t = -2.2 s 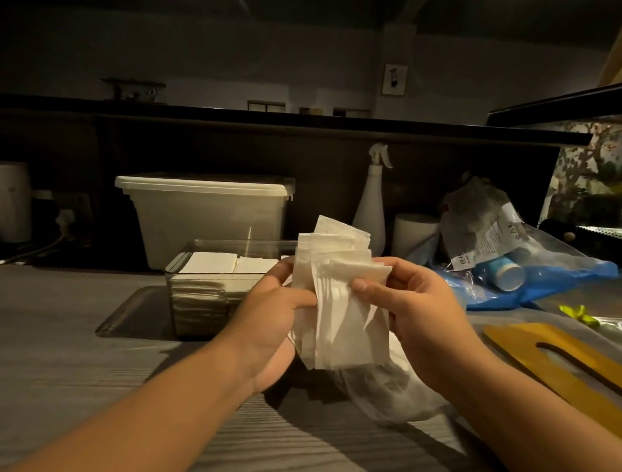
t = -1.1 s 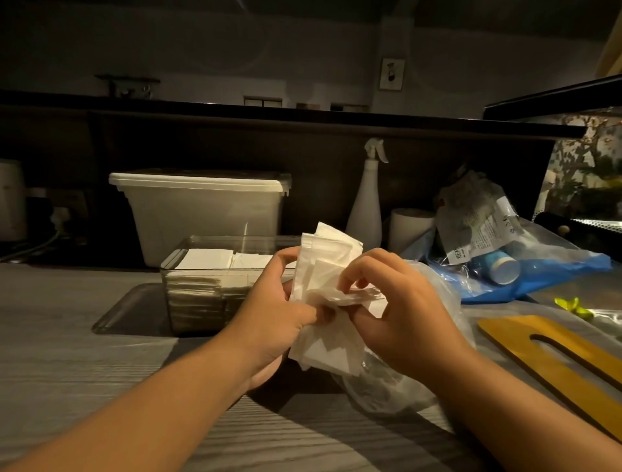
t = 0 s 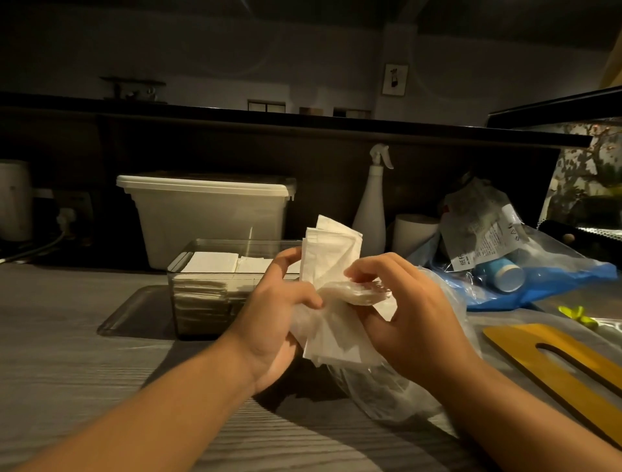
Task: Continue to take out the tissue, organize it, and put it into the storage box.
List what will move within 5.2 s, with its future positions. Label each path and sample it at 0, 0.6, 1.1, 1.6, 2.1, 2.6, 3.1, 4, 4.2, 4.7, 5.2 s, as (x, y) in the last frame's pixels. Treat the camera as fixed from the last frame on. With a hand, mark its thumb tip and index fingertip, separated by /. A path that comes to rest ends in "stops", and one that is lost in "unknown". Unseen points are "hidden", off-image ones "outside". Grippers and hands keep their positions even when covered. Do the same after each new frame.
stack of white folded tissues: (336, 297) (339, 297) (348, 316) (350, 316) (348, 323) (355, 304) (364, 319) (347, 311) (352, 311) (355, 306) (360, 304)
left hand: (322, 300)/(326, 247) (308, 265)/(318, 256) (327, 298)/(343, 275) (341, 324)/(343, 272) (340, 346)/(358, 282) (326, 325)/(347, 273) (319, 313)/(340, 262) (347, 341)/(352, 264) (340, 327)/(366, 266) (316, 284)/(321, 236) (333, 327)/(358, 263)
right hand: (347, 310)/(346, 280) (389, 284)/(378, 279) (376, 306)/(361, 303) (381, 305)/(362, 293) (349, 295)/(346, 283) (399, 279)/(388, 271) (405, 308)/(392, 297) (356, 310)/(349, 279) (364, 299)/(363, 286) (392, 309)/(376, 295) (374, 281)/(374, 269)

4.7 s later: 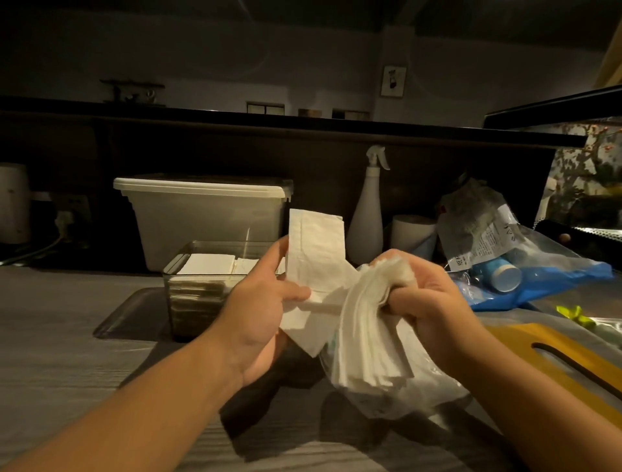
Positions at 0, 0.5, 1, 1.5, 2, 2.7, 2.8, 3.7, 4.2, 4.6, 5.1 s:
stack of white folded tissues: (350, 307) (355, 305) (364, 286) (382, 279) (358, 292) (353, 286) (354, 285) (359, 282) (352, 286) (355, 294) (353, 281)
left hand: (311, 286)/(316, 237) (328, 328)/(352, 264) (328, 333)/(354, 253) (277, 277)/(285, 231) (308, 270)/(338, 258) (303, 278)/(332, 249) (306, 280)/(332, 247) (296, 274)/(317, 239) (314, 273)/(330, 240) (324, 289)/(339, 242) (354, 304)/(333, 236)
right hand: (387, 310)/(370, 296) (369, 282)/(368, 270) (396, 270)/(390, 257) (415, 269)/(409, 264) (386, 285)/(374, 271) (382, 285)/(370, 263) (383, 284)/(371, 262) (390, 282)/(373, 262) (378, 286)/(368, 267) (378, 295)/(366, 271) (377, 286)/(368, 261)

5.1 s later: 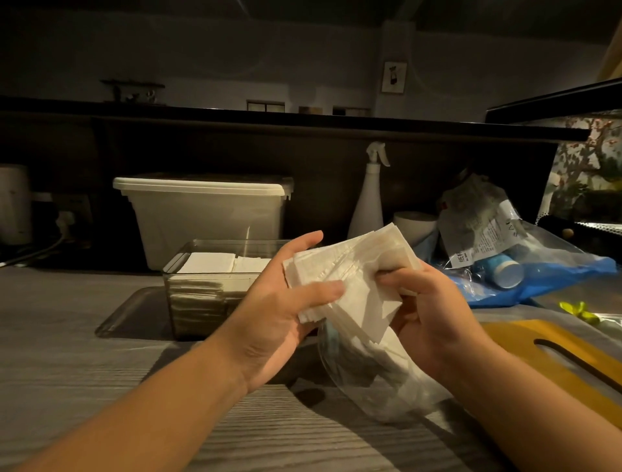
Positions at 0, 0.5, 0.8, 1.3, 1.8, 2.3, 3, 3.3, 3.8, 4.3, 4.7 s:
stack of white folded tissues: (353, 278) (318, 304) (257, 328) (251, 341) (261, 343) (265, 344) (261, 333) (262, 344) (266, 333) (267, 344) (267, 341)
left hand: (353, 301)/(332, 233) (309, 317)/(305, 265) (257, 338)/(236, 282) (252, 364)/(240, 287) (246, 372)/(254, 285) (248, 362)/(253, 290) (245, 342)/(242, 281) (239, 353)/(243, 286) (241, 335)/(244, 280) (242, 349)/(242, 320) (236, 349)/(239, 323)
right hand: (377, 283)/(368, 258) (337, 329)/(329, 281) (273, 346)/(275, 309) (278, 374)/(262, 297) (289, 376)/(274, 298) (285, 374)/(278, 311) (302, 347)/(298, 300) (282, 367)/(277, 307) (291, 345)/(287, 309) (296, 346)/(291, 321) (292, 351)/(294, 327)

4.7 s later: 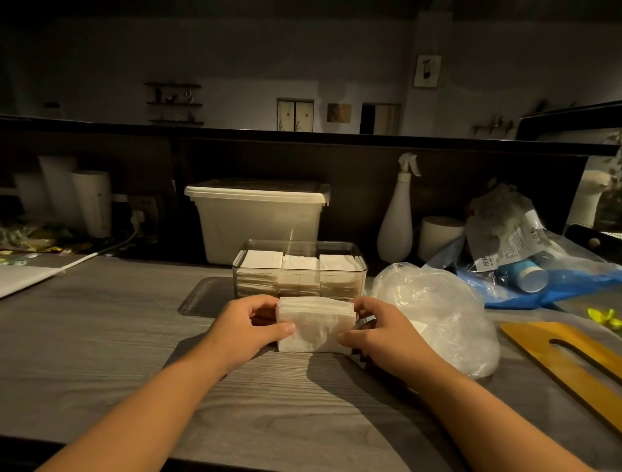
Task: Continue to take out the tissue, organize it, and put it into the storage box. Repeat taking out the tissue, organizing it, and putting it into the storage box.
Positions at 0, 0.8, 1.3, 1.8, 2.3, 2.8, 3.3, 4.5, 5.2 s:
stack of white folded tissues: (316, 324) (316, 255) (294, 220) (298, 245) (302, 258) stops
left hand: (291, 329)/(293, 309) (288, 259)/(288, 249) (276, 234)/(275, 235) (286, 250)/(277, 257) (291, 269)/(278, 271) (297, 268)/(307, 254) (305, 256)/(310, 239) (406, 308)/(408, 300) (390, 330)/(392, 291)
right hand: (335, 333)/(337, 315) (343, 256)/(345, 246) (310, 204)/(313, 197) (304, 233)/(302, 230) (302, 248)/(302, 247) (304, 268)/(301, 250) (309, 256)/(308, 239) (395, 314)/(385, 302) (427, 301)/(417, 287)

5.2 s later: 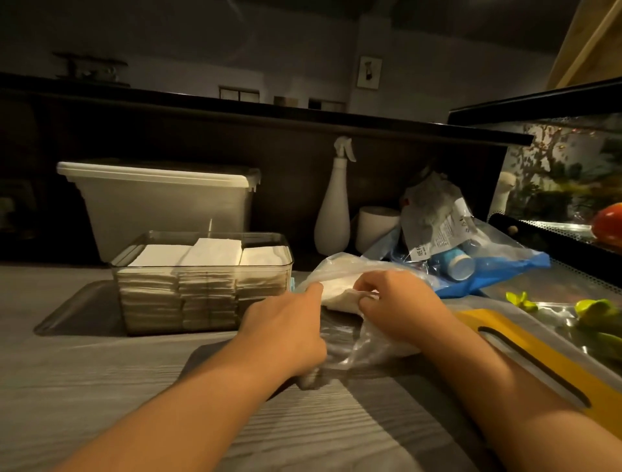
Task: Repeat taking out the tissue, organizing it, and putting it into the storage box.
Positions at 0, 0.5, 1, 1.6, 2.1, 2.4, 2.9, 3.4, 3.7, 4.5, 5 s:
loose bunch of white tissues: (342, 294) (337, 298) (341, 287) (355, 276) (357, 254) (339, 272) (329, 284) (271, 276) (263, 282) (274, 300) (275, 302)
clear plastic bag: (362, 321) (356, 323) (358, 323) (369, 320) (382, 343) (369, 357) stops
left hand: (319, 333)/(322, 288) (323, 335)/(321, 294) (333, 325)/(319, 279) (332, 313)/(308, 268) (357, 335)/(343, 276) (349, 269)/(349, 256) (339, 291)/(345, 269) (261, 251)/(280, 239) (264, 257)/(277, 246) (269, 265)/(277, 256) (269, 264)/(276, 254)
right hand: (360, 296)/(350, 282) (345, 323)/(331, 280) (354, 285)/(343, 284) (377, 268)/(359, 269) (384, 259)/(374, 246) (359, 257)/(349, 240) (343, 262)/(361, 243) (296, 235)/(307, 235) (313, 249)/(322, 244) (325, 309)/(324, 305) (309, 326)/(317, 321)

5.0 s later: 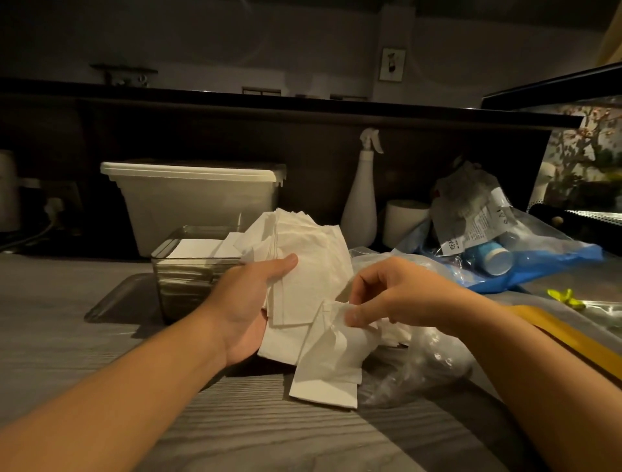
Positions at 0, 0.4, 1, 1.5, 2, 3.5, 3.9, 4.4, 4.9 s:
loose bunch of white tissues: (306, 292) (306, 285) (320, 292) (320, 298) (321, 296) (311, 298) stops
left hand: (300, 254)/(307, 245) (303, 258)/(314, 256) (308, 262)/(329, 258) (308, 253)/(333, 256) (315, 265)/(333, 262) (321, 293)/(324, 268) (306, 265)/(326, 263) (331, 294)/(340, 278) (323, 303)/(329, 275)
right hand: (341, 318)/(348, 312) (341, 263)/(349, 261) (365, 239)/(370, 236) (344, 248)/(347, 243) (365, 238)/(369, 235) (330, 275)/(332, 259) (343, 260)/(340, 256) (330, 262)/(331, 252) (329, 276)/(328, 265)

